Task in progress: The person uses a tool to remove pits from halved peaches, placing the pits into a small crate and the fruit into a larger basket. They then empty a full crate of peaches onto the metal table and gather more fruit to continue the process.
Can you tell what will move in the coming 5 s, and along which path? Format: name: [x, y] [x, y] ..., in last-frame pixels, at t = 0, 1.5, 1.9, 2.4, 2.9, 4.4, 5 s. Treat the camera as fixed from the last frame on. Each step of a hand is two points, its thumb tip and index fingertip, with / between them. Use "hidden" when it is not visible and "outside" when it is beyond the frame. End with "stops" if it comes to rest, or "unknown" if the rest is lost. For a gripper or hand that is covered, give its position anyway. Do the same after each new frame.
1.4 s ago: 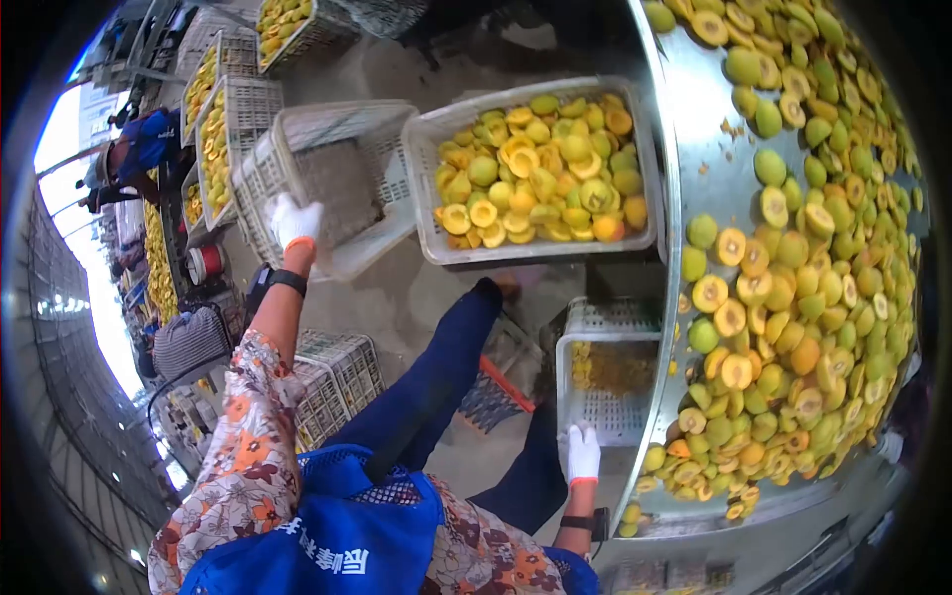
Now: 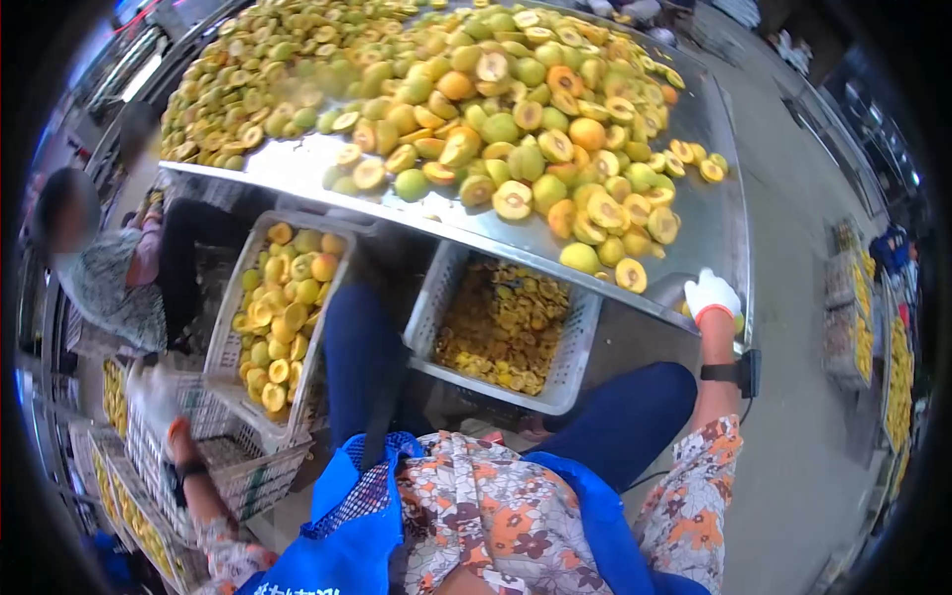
empty white plastic crate: [223, 451] [201, 450] stops
yellow peach half: hidden hidden [285, 320] [388, 293] [398, 295] hidden hidden
wooden-handled pitting tool: hidden hidden hidden [473, 298] [433, 322] [442, 337] [466, 356]
left hand: [157, 366]/[144, 362] [264, 351]/[258, 351] [287, 317]/[283, 313] [371, 269]/[402, 265] [411, 299]/[418, 279] [409, 281]/[422, 292] [433, 307]/[444, 306]
right hand: [692, 284]/[705, 282] [720, 284]/[731, 268] [705, 262]/[719, 239] [473, 318]/[478, 261] [428, 342]/[441, 282] [443, 352]/[446, 338] [474, 333]/[466, 366]

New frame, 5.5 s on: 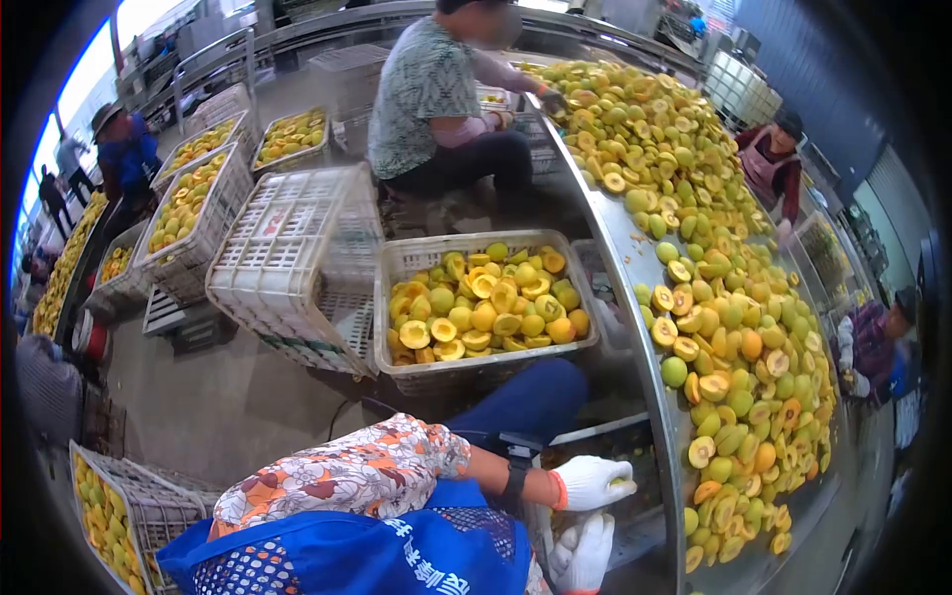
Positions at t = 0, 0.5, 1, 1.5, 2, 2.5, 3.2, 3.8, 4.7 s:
yellow peach half: [619, 483] [617, 500] [649, 505] [649, 509] [659, 502] hidden hidden hidden hidden
yellow peach half: [701, 451] [701, 451] [701, 451] [701, 451] [701, 451] [701, 451] [700, 463] [658, 490] [659, 498]
wooden-handled pitting tool: [604, 521] [600, 528] [623, 531] [624, 527] [625, 524] [626, 538] [626, 536] [648, 529] [649, 526]
left hand: [631, 489]/[625, 482] [630, 504]/[627, 499] [661, 508]/[656, 517] [665, 507]/[658, 517] [672, 488]/[667, 501] [634, 365]/[638, 353] [700, 473]/[711, 456] [677, 484]/[684, 485] [660, 505]/[679, 480]
right hand: [574, 523]/[584, 513] [594, 533]/[587, 534] [632, 532]/[620, 539] [633, 528]/[618, 530] [636, 525]/[618, 524] [618, 546]/[614, 542] [616, 542]/[627, 540] [619, 541]/[633, 533] [632, 533]/[644, 526]

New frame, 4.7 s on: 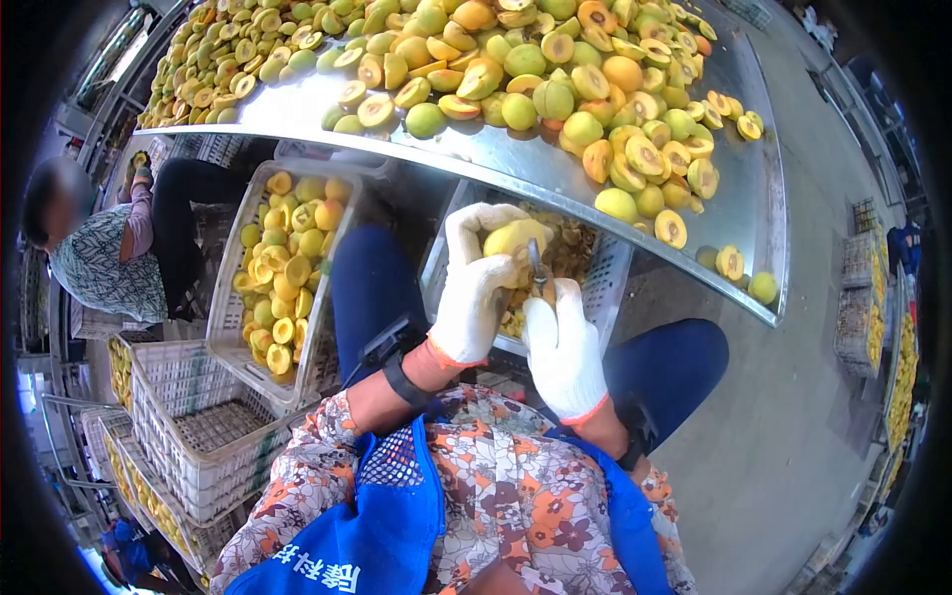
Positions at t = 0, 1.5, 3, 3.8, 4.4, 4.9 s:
yellow peach half: [515, 245] [543, 267] hidden hidden hidden hidden
wooden-handled pitting tool: [541, 283] [546, 304] [533, 310] [519, 293] [704, 244] [704, 244]
left hand: [505, 263]/[499, 210] [541, 254]/[553, 247] [293, 188]/[286, 172] [688, 146]/[709, 136] [720, 161]/[728, 134] [720, 163]/[720, 137]
right hand: [531, 311]/[539, 288] [538, 351]/[535, 323] [546, 325]/[557, 309] [549, 284]/[552, 281] [804, 229]/[807, 224] [776, 212]/[776, 212]

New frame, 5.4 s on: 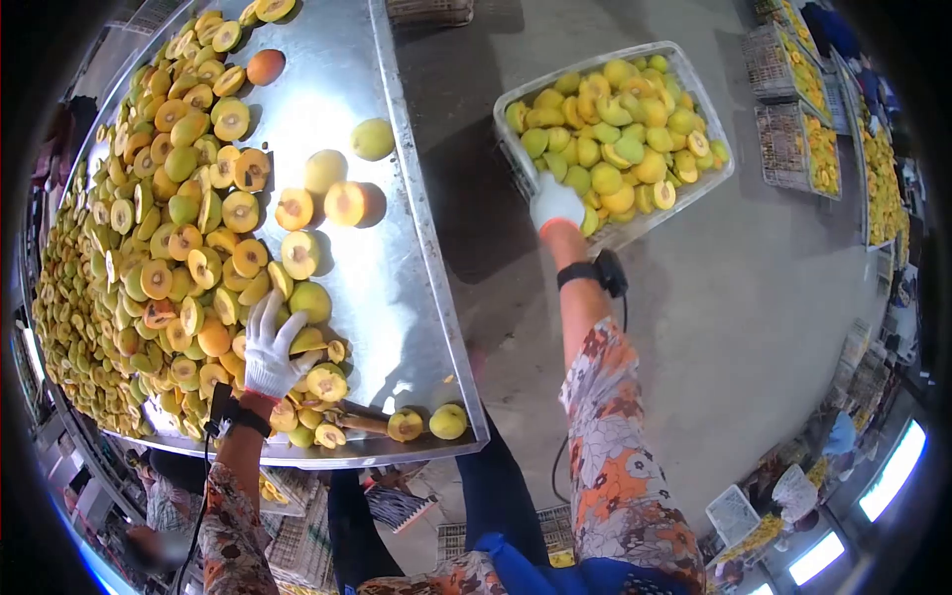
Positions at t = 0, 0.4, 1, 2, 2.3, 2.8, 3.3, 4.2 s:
white peach crate with green marking: [613, 144] [616, 166] [612, 169] [676, 127] [586, 86] [83, 285] [179, 190] [141, 210]
left hand: [318, 348]/[303, 313] [321, 349]/[301, 311] [317, 347]/[301, 312] [295, 363]/[281, 328] [280, 372]/[260, 339] [178, 469]/[132, 434] [164, 452]/[141, 419] [111, 412]/[116, 397]
right hand: [542, 195]/[543, 186] [568, 262]/[565, 255] [564, 263]/[563, 257] [672, 417]/[664, 392] [569, 594]/[559, 577] [176, 444]/[171, 422] [377, 418]/[402, 308] [343, 258]/[363, 233]

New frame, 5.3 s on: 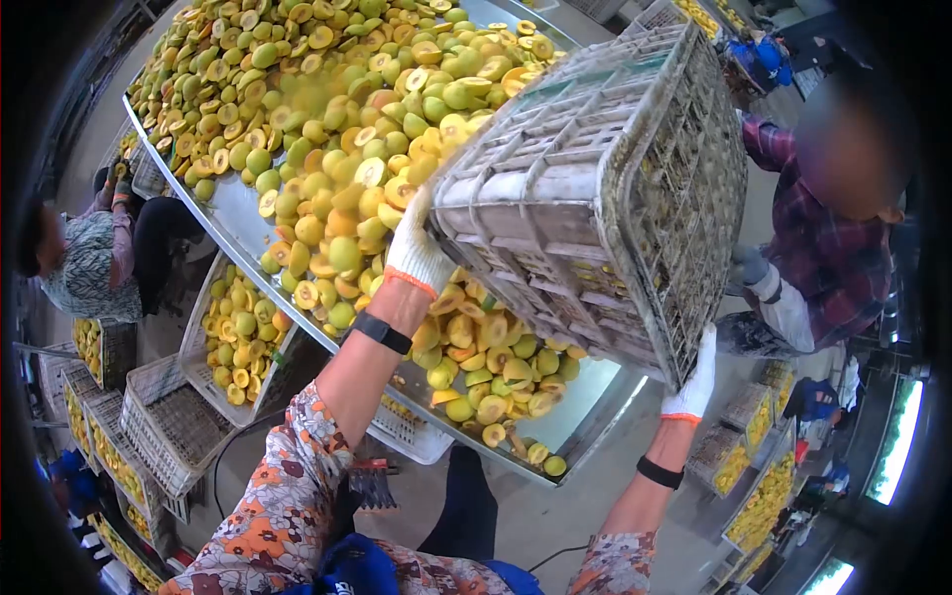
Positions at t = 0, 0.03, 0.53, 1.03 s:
white peach crate with green marking: [595, 201] [599, 198] [617, 202] [681, 268]
left hand: [423, 180]/[453, 168] [424, 179]/[455, 167] [384, 149]/[422, 133] [506, 255]/[541, 243]
right hand: [711, 329]/[699, 313] [712, 330]/[701, 314] [708, 360]/[700, 338] [740, 410]/[733, 394]

